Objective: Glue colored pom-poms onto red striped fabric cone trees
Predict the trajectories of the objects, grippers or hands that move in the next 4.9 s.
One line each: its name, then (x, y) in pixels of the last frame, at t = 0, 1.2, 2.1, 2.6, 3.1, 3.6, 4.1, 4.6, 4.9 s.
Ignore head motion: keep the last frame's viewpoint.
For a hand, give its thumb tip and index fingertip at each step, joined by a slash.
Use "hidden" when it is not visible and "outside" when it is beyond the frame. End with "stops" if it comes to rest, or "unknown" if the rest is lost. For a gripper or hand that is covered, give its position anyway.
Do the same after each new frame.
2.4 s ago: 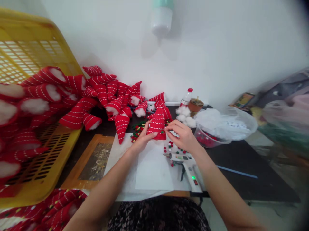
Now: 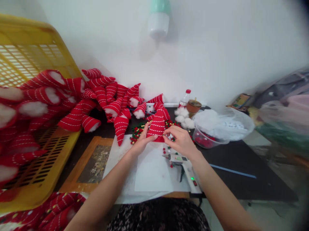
small green pom-pom: hidden hidden hidden hidden hidden hidden hidden (169, 138) (166, 117)
small red pom-pom: hidden (164, 149) (164, 149) (164, 147) (164, 125) hidden hidden hidden hidden
right hand: (166, 135)/(165, 137) (171, 127)/(170, 126) (166, 133)/(164, 135) (166, 149)/(163, 152) (167, 128)/(164, 128) (171, 122)/(166, 121) (172, 143)/(168, 145) (171, 140)/(169, 140) (167, 119)/(167, 119)

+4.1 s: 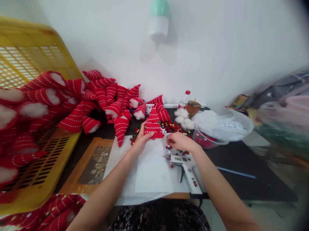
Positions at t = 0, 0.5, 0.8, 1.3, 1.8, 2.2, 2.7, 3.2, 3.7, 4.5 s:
red striped fabric cone tree: (154, 124) (155, 126) (158, 129) (158, 130) (155, 127) (155, 127) (157, 130) (158, 131) (154, 127) (155, 127)
small green pom-pom: hidden (169, 139) (165, 118) (162, 119) (156, 117) (157, 117) (162, 119) (159, 118) stops
small yellow pom-pom: hidden hidden hidden hidden hidden (178, 142) (170, 126) (164, 125) (157, 119) (156, 118)
small yellow pom-pom: hidden hidden hidden hidden hidden hidden hidden hidden (185, 139) (171, 128)
left hand: (154, 132)/(148, 119) (155, 134)/(149, 120) (157, 137)/(151, 121) (158, 138)/(152, 121) (155, 134)/(150, 123) (155, 134)/(150, 123) (157, 138)/(154, 125) (159, 139)/(155, 125) (155, 133)/(151, 124) (154, 133)/(151, 123)
right hand: (172, 144)/(168, 146) (171, 141)/(169, 141) (167, 120)/(167, 120) (170, 116)/(166, 116) (182, 141)/(179, 142) (183, 144)/(179, 145) (172, 129)/(170, 129) (168, 125)/(165, 126) (187, 139)/(184, 141) (171, 129)/(170, 128)

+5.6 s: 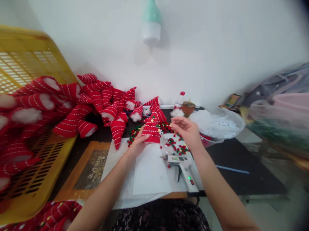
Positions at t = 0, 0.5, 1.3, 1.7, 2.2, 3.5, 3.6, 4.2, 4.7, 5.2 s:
small yellow pom-pom: (171, 124) (169, 132) (148, 131) (150, 131) (149, 130) (148, 130) (147, 130) (147, 130) (148, 132) (150, 136)
small white pom-pom: hidden hidden hidden (162, 139) (162, 131) (154, 130) (153, 129) (153, 131) (154, 132) (156, 136)
left hand: (149, 135)/(147, 124) (149, 134)/(147, 123) (155, 139)/(152, 126) (152, 136)/(147, 124) (152, 135)/(147, 124) (150, 135)/(147, 124) (149, 135)/(147, 123) (149, 136)/(148, 123) (150, 137)/(147, 123) (152, 139)/(149, 124)
right hand: (171, 125)/(171, 120) (169, 133)/(169, 131) (154, 133)/(149, 136) (169, 141)/(165, 142) (163, 133)/(162, 133) (186, 121)/(186, 123) (180, 127)/(181, 129) (158, 134)/(154, 135) (160, 130)/(157, 132) (158, 124)/(160, 126)

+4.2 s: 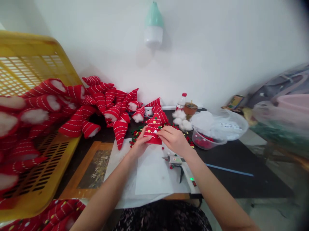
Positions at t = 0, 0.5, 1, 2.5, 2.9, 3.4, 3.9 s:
right hand: (160, 134)/(156, 135) (162, 131)/(159, 133) (161, 124)/(162, 127) (163, 124)/(165, 128) (170, 121)/(173, 126) (158, 135)/(157, 137) (157, 147)/(157, 151)

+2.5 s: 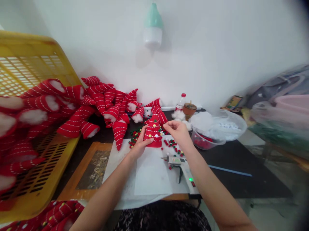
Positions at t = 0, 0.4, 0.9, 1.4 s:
right hand: (163, 124)/(165, 128) (170, 121)/(172, 126) (158, 135)/(156, 138) (156, 147)/(157, 152)

